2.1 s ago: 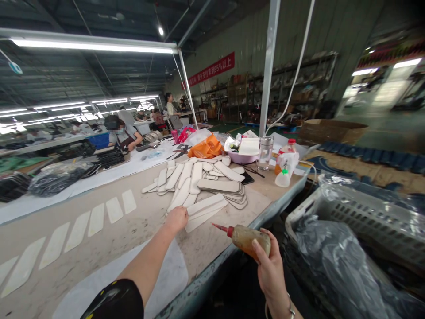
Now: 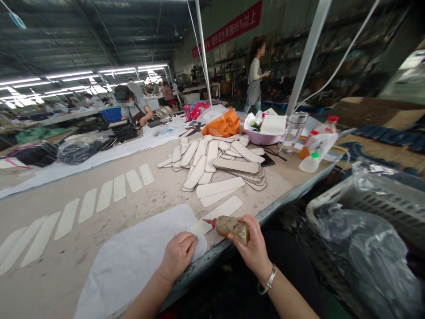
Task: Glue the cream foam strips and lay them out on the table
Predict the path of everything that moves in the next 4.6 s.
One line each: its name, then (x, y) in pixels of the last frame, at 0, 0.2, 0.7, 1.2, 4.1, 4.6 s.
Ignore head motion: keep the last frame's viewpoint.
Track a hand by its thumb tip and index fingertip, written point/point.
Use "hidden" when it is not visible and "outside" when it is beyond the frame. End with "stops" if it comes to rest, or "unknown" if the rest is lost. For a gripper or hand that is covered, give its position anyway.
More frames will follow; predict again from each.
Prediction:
glue squeeze bottle with red nozzle: (230, 229) (221, 234) (247, 230) (232, 232) hidden (248, 222)
cream foam strip: (216, 215) (217, 216) (218, 217) (220, 216) outside outside
left hand: (193, 242)/(197, 241) (194, 242)/(198, 241) (194, 242)/(197, 241) (194, 242)/(197, 240) outside unknown
right hand: (233, 232)/(239, 221) (224, 239)/(228, 226) (249, 233)/(254, 222) (236, 235)/(241, 223) unknown

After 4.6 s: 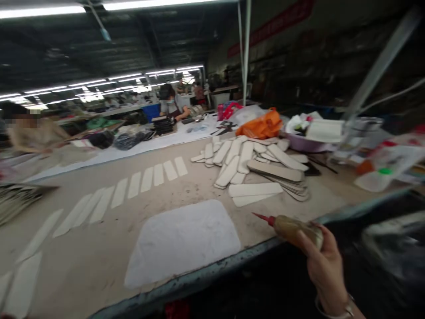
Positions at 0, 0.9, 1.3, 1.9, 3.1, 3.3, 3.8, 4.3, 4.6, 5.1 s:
glue squeeze bottle with red nozzle: (296, 232) (321, 237) (321, 236) (317, 237) (281, 236) (270, 236) (296, 231) (297, 232) (274, 237) (301, 244)
cream foam strip: (255, 190) (254, 189) (253, 189) (255, 189) (258, 218) stops
right hand: (303, 234)/(315, 226) (336, 242)/(342, 232) (335, 240)/(341, 230) (330, 240)/(336, 230) (286, 241)/(296, 229) (273, 241)/(281, 232) (299, 236)/(308, 228) (299, 237)/(310, 229) (275, 243)/(282, 231) (304, 248)/(311, 238)

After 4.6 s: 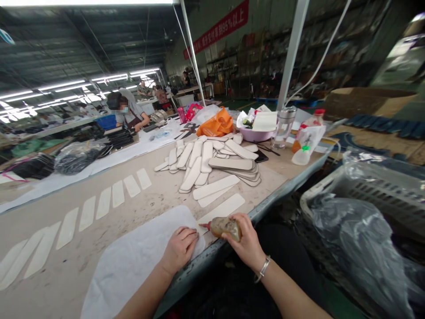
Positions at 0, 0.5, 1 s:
glue squeeze bottle with red nozzle: (224, 228) (245, 227) (233, 229)
right hand: (225, 232)/(230, 220) (247, 229)/(251, 218) (236, 232)/(240, 220)

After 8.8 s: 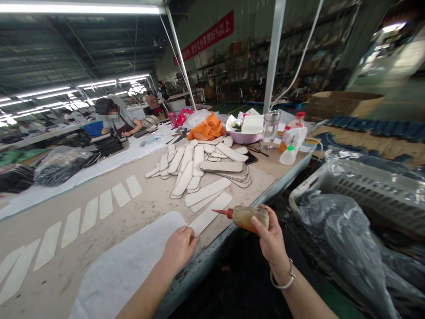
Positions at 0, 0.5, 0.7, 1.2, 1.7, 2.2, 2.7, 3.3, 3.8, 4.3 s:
glue squeeze bottle with red nozzle: (248, 219) (219, 230) (214, 233) (235, 211) (226, 221) (221, 235) (239, 214) (239, 211) (240, 199) (244, 211)
left hand: (193, 236)/(192, 239) (187, 248)/(193, 241) stops
right hand: (254, 219)/(260, 207) (222, 233)/(227, 220) (216, 236)/(220, 224) (237, 214)/(242, 205) (229, 224)/(235, 213) (223, 238)/(226, 224) (241, 219)/(245, 209) (242, 212)/(247, 202) (241, 200)/(247, 191) (245, 213)/(251, 203)

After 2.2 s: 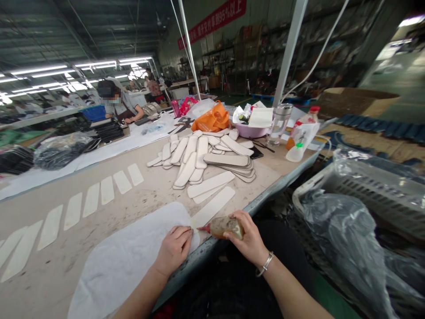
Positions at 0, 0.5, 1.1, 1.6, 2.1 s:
glue squeeze bottle with red nozzle: (225, 228) (244, 208) (244, 206) (245, 193) (249, 205)
right hand: (227, 231)/(230, 217) (246, 213)/(251, 204) (247, 206)/(253, 197) (247, 195)/(253, 186) (250, 208)/(257, 198)

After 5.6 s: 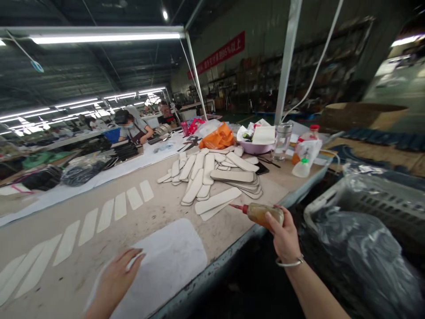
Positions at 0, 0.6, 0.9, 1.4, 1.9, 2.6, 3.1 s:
glue squeeze bottle with red nozzle: (263, 215) (269, 215) (265, 218) (235, 239) (229, 243) (261, 225) (266, 224)
cream foam strip: (218, 200) (219, 199) (219, 215) (222, 232) (222, 231) (231, 224) (229, 225)
left hand: (151, 249)/(152, 246) (203, 211)/(203, 213) (204, 231)/(203, 233) (198, 259)/(203, 255) (199, 259)/(203, 257) (199, 254)/(203, 248) (206, 248)/(211, 247)
right hand: (269, 215)/(276, 207) (275, 213)/(281, 207) (271, 217)/(277, 208) (239, 242)/(244, 228) (231, 247)/(235, 233) (263, 226)/(271, 217) (267, 226)/(275, 217)

